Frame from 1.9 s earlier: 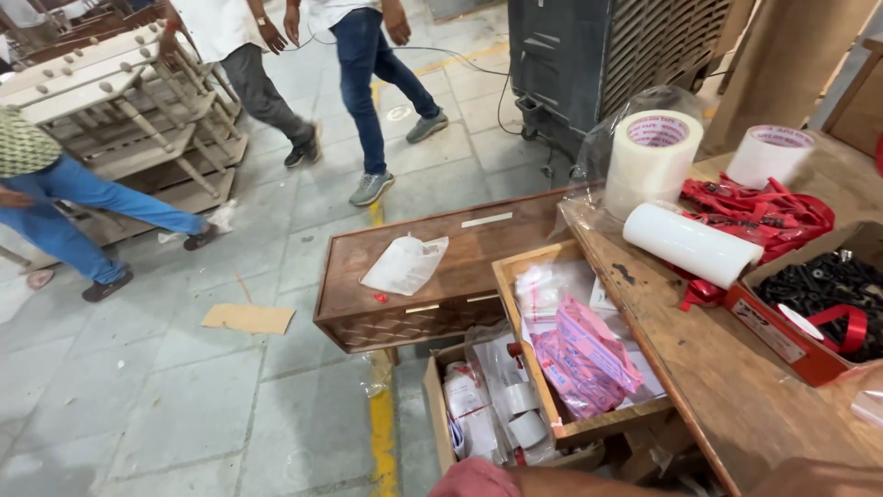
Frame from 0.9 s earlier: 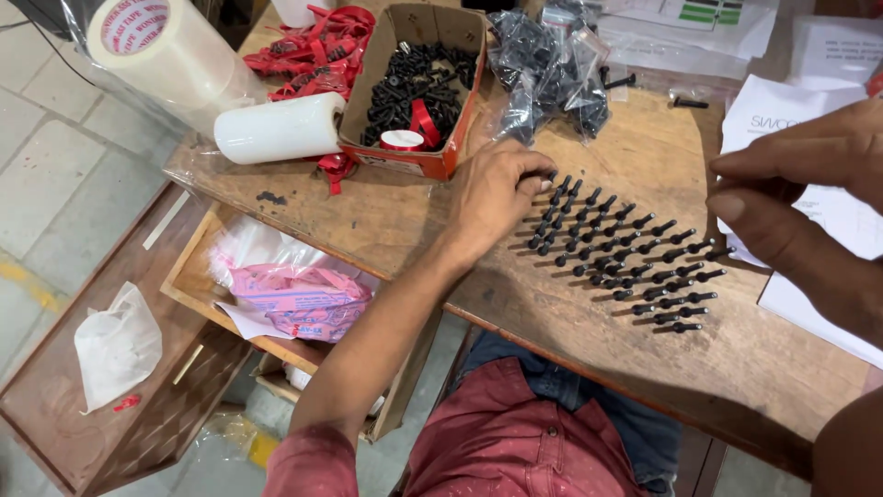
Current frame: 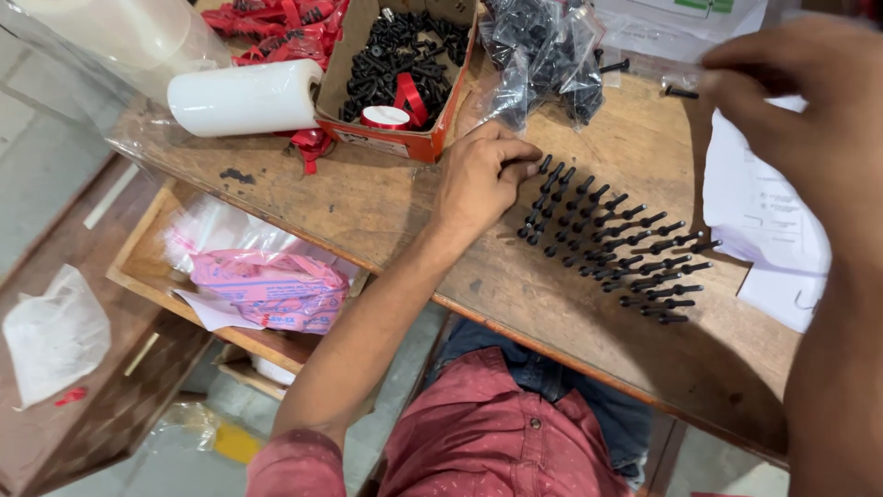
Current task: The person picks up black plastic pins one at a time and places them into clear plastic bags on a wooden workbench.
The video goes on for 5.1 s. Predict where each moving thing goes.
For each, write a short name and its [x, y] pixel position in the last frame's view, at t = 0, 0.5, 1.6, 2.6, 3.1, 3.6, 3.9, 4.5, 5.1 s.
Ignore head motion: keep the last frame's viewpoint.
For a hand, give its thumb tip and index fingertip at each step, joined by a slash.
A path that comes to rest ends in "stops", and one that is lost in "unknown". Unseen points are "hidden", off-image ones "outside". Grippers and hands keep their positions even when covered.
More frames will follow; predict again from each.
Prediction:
black pin: [615, 66] [613, 46] [525, 130] [555, 161] stops
black pin: hidden hidden hidden [756, 93] [733, 106] [589, 190] [525, 182] [527, 192] [527, 195]
left hand: [533, 166]/[537, 154] [534, 165]/[535, 151] [529, 145]/[528, 111] [535, 176]/[544, 155] [533, 166]/[537, 145] [587, 203]/[591, 176] [516, 192]/[532, 167] [512, 194]/[525, 162] [519, 196]/[523, 154]
right hand: [705, 91]/[708, 71] [636, 53]/[627, 43] [542, 144]/[546, 122] [753, 112]/[757, 104] [732, 129]/[733, 118] [613, 210]/[646, 143] [628, 197]/[643, 136] [619, 202]/[619, 157] [720, 105]/[714, 89]

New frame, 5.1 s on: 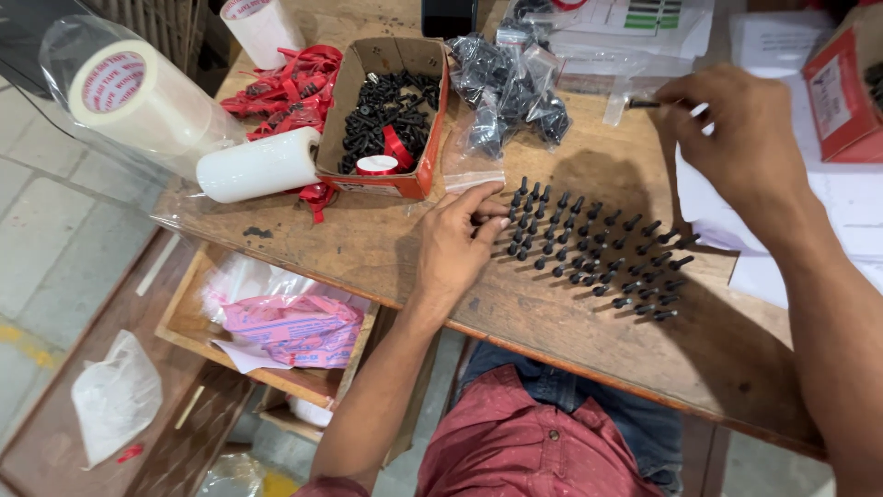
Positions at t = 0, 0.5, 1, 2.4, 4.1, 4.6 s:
black pin: [643, 102] [651, 75] [524, 222] [511, 229] hidden hidden
left hand: [502, 219]/[499, 181] [492, 211]/[485, 184] [510, 227]/[504, 203] [508, 235]/[511, 215] [461, 238]/[444, 209] [453, 232]/[430, 204]
right hand: [670, 115]/[663, 102] [658, 88]/[656, 74] [541, 237]/[530, 184] [716, 180]/[721, 125] [662, 146]/[667, 122] [499, 150]/[467, 150]

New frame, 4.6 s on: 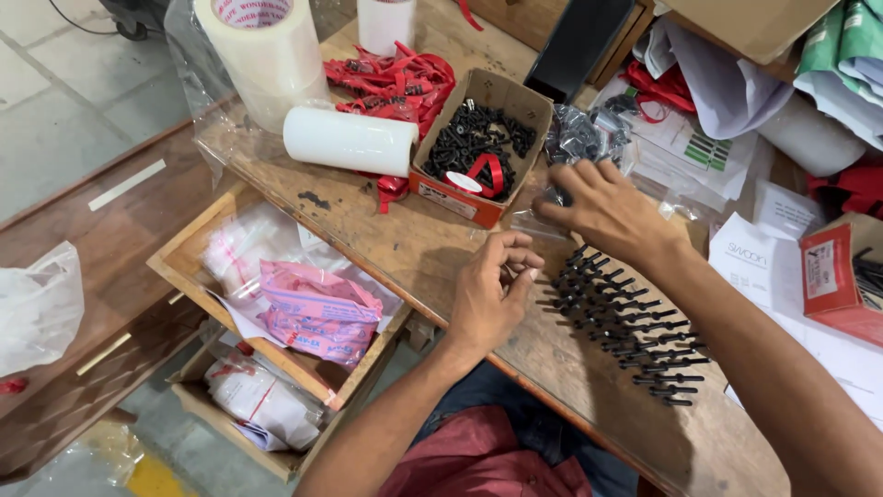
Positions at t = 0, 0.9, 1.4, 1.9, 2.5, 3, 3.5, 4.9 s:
small clear zip bag: [538, 215] [747, 267] [767, 281] [759, 290] [750, 293] [572, 418] hidden [515, 349]
left hand: [534, 270]/[525, 237] [558, 260]/[558, 248] [584, 225]/[590, 216] [579, 225]/[606, 225] [581, 220]/[607, 217] [594, 414]/[574, 345] [528, 400]/[557, 338] [539, 376]/[531, 360]
right hand: [580, 213]/[549, 202] [763, 284]/[775, 275] [791, 309]/[807, 322] [797, 305]/[811, 297] [790, 309]/[797, 291] [604, 430]/[601, 409] [568, 433]/[561, 403] [537, 384]/[538, 379]

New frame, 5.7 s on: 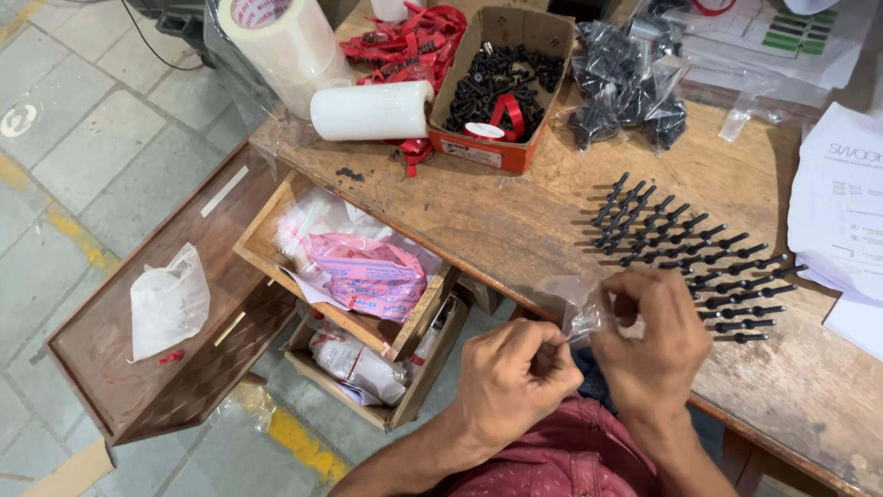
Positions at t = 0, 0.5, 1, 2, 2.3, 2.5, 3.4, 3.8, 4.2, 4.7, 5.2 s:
small clear zip bag: [577, 311] [578, 311] [581, 321] [587, 338] [652, 341] stops
bunch of black pins: hidden hidden hidden hidden hidden hidden [740, 327] [740, 327] [774, 326] hidden hidden
left hand: [568, 349]/[556, 343] [568, 359]/[555, 354] [579, 353]/[592, 310] [625, 350]/[610, 321] [694, 355]/[680, 315] [691, 355]/[677, 318] [690, 350]/[672, 323] [692, 353]/[674, 327] [677, 345]/[669, 319] [683, 350]/[665, 322] [684, 349]/[667, 322]
right hand: [599, 299]/[611, 282] [578, 295]/[585, 270] [577, 333]/[597, 257] [702, 370]/[711, 353] [785, 346]/[806, 322] [782, 338]/[797, 322] [881, 347]/outside [789, 315]/[817, 283] [804, 341]/[817, 315] [781, 332]/[794, 299] [743, 341]/[760, 318]

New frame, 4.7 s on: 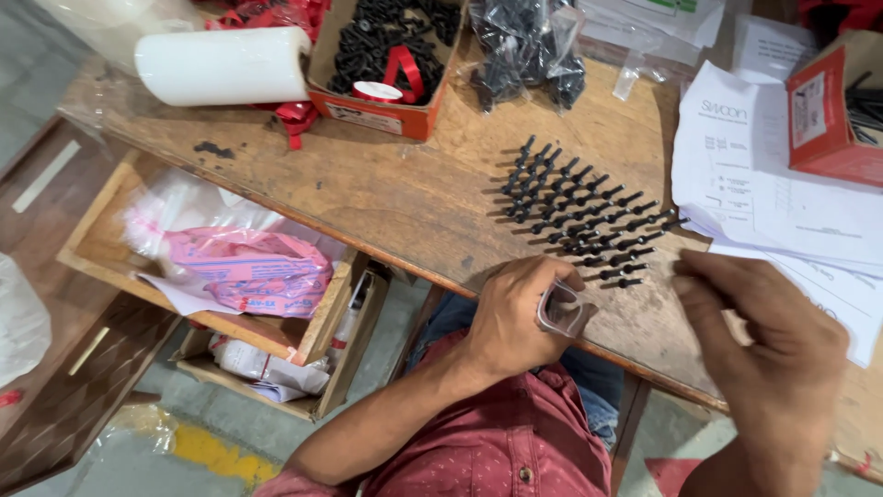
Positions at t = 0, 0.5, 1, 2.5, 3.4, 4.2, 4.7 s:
small clear zip bag: [561, 309] [563, 310] [564, 319] [580, 367] [545, 293] [550, 298] [556, 299]
bunch of black pins: hidden hidden hidden [646, 263] [596, 253] [612, 269] [557, 279]
left hand: [591, 310]/[574, 286] [592, 310]/[577, 286] [589, 317]/[576, 292] [653, 394]/[621, 339] [575, 284]/[545, 225] [577, 290]/[552, 232] [590, 301]/[555, 232]
right hand: [675, 287]/[686, 255] [640, 294]/[653, 270] [628, 289]/[630, 267] [587, 402]/[596, 336] [607, 267]/[615, 243] [641, 282]/[653, 268] [582, 306]/[590, 282]

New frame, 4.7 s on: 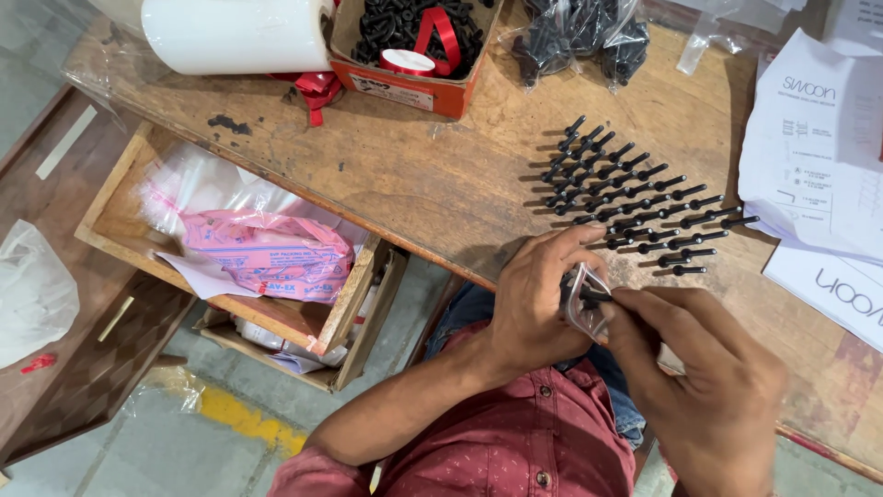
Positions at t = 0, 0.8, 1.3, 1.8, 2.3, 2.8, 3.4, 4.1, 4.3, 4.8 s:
small clear zip bag: [586, 301] [570, 301] [580, 296] [563, 297] [527, 285] [529, 283] [560, 269] [560, 269] [559, 270] [565, 260]
bunch of black pins: hidden [604, 231] [634, 269] hidden hidden hidden hidden hidden hidden hidden
bunch of black pins: hidden hidden hidden hidden [567, 212] [578, 216] [575, 264] [561, 268] hidden hidden
left hand: [626, 302]/[591, 226] [596, 288]/[568, 225] [614, 291]/[576, 223] [602, 292]/[554, 221] [563, 272]/[506, 211] [564, 272]/[508, 206] [592, 267]/[544, 192] [598, 264]/[547, 199] [597, 271]/[547, 194] [600, 273]/[570, 210]
right hand: [617, 313]/[630, 288] [615, 245]/[619, 216] [657, 275]/[672, 251] [639, 246]/[646, 220] [576, 218]/[583, 196] [597, 224]/[602, 201] [604, 276]/[611, 247] [603, 270]/[606, 239] [584, 324]/[569, 287] [594, 302]/[582, 276]

